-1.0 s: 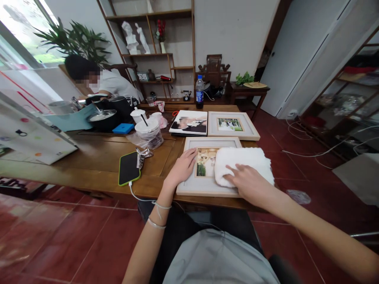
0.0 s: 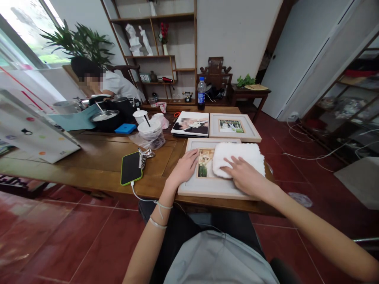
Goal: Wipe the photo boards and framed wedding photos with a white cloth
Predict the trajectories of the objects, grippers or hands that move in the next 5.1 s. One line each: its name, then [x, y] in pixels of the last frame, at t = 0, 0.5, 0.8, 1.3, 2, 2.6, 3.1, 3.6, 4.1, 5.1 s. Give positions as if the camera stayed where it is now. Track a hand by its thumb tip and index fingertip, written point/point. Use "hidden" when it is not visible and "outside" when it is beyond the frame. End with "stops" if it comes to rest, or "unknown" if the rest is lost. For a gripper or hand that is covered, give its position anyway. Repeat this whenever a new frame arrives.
white fluffy cloth: [239, 161] [234, 160] [232, 140] [236, 179] [228, 146] [227, 168] [222, 151] [227, 176] [224, 145] [249, 139]
right hand: [237, 175]/[220, 167] [236, 177]/[218, 167] [230, 152]/[217, 144] [241, 194]/[217, 191] [227, 158]/[212, 154] [233, 185]/[213, 178] [222, 164]/[206, 161] [241, 190]/[218, 189] [221, 157]/[208, 154] [243, 155]/[230, 143]

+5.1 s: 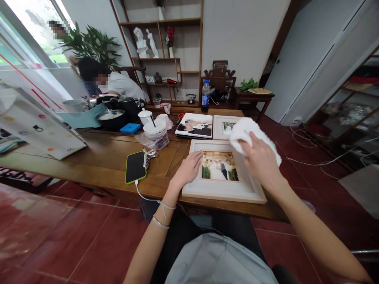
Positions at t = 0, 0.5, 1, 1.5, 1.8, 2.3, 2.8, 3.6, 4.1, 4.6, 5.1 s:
white fluffy cloth: [253, 142] [220, 178] [262, 180] [237, 181] [241, 181] [263, 177] [246, 189] [244, 149] [247, 189] [239, 146] [241, 178]
right hand: [248, 158]/[234, 146] [208, 194]/[202, 189] [255, 193]/[243, 195] [239, 201]/[225, 200] [247, 200]/[230, 201] [267, 194]/[254, 197] [253, 211]/[246, 220] [248, 162]/[234, 159] [253, 207]/[230, 200] [237, 158]/[224, 150] [242, 193]/[221, 190]

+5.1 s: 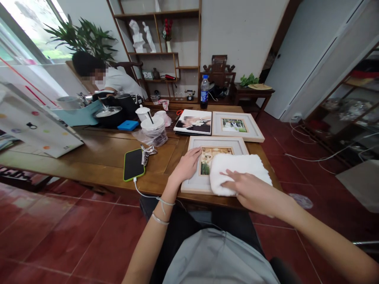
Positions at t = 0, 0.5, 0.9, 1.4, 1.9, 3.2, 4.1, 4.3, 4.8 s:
white fluffy cloth: [240, 174] [232, 152] [230, 147] [225, 170] [225, 139] [223, 153] [223, 153] [222, 174] [223, 117]
right hand: [241, 189]/[220, 186] [235, 165]/[217, 162] [229, 159]/[214, 157] [229, 185]/[210, 182] [223, 151]/[210, 148] [221, 166]/[207, 164] [216, 166]/[206, 163] [223, 185]/[208, 187] [214, 138]/[207, 138]

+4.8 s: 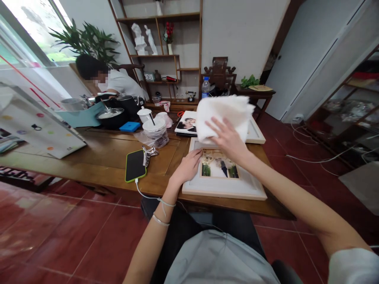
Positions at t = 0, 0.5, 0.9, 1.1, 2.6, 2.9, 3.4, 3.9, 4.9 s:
white fluffy cloth: [224, 119] [225, 142] [252, 141] [242, 143] [254, 180] [248, 167] [242, 141] [248, 182] [241, 156]
right hand: [215, 140]/[207, 140] [219, 151]/[214, 152] [249, 149]/[238, 151] [241, 152]/[228, 152] [256, 192]/[238, 191] [248, 181]/[230, 173] [238, 152]/[228, 145] [253, 197]/[232, 196] [238, 167]/[226, 163]

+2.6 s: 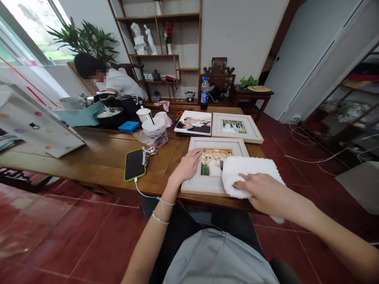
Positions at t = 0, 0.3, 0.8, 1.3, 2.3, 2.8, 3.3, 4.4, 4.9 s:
white fluffy cloth: [252, 179] [247, 166] [241, 141] [247, 180] [240, 155] [236, 168] [233, 145] [231, 143] [225, 186]
right hand: [255, 191]/[237, 189] [247, 180]/[229, 172] [237, 152]/[227, 145] [251, 196]/[231, 195] [237, 166]/[225, 163] [237, 184]/[220, 176] [230, 155]/[218, 151] [228, 152]/[216, 147] [234, 203]/[213, 203]

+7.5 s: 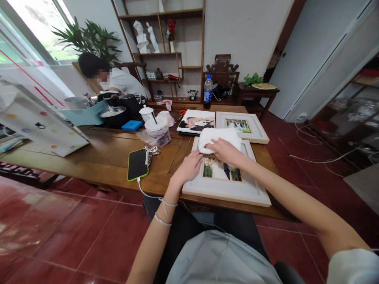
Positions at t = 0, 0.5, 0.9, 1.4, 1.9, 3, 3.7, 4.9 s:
white fluffy cloth: [220, 141] [253, 146] [233, 153] [238, 144] [239, 157] [241, 143] [239, 181] [241, 160]
right hand: [216, 150]/[208, 149] [252, 152]/[238, 150] [231, 162]/[221, 163] [244, 149]/[230, 146] [241, 168]/[227, 168] [240, 153]/[228, 149] [246, 191]/[227, 190] [244, 167]/[228, 165]

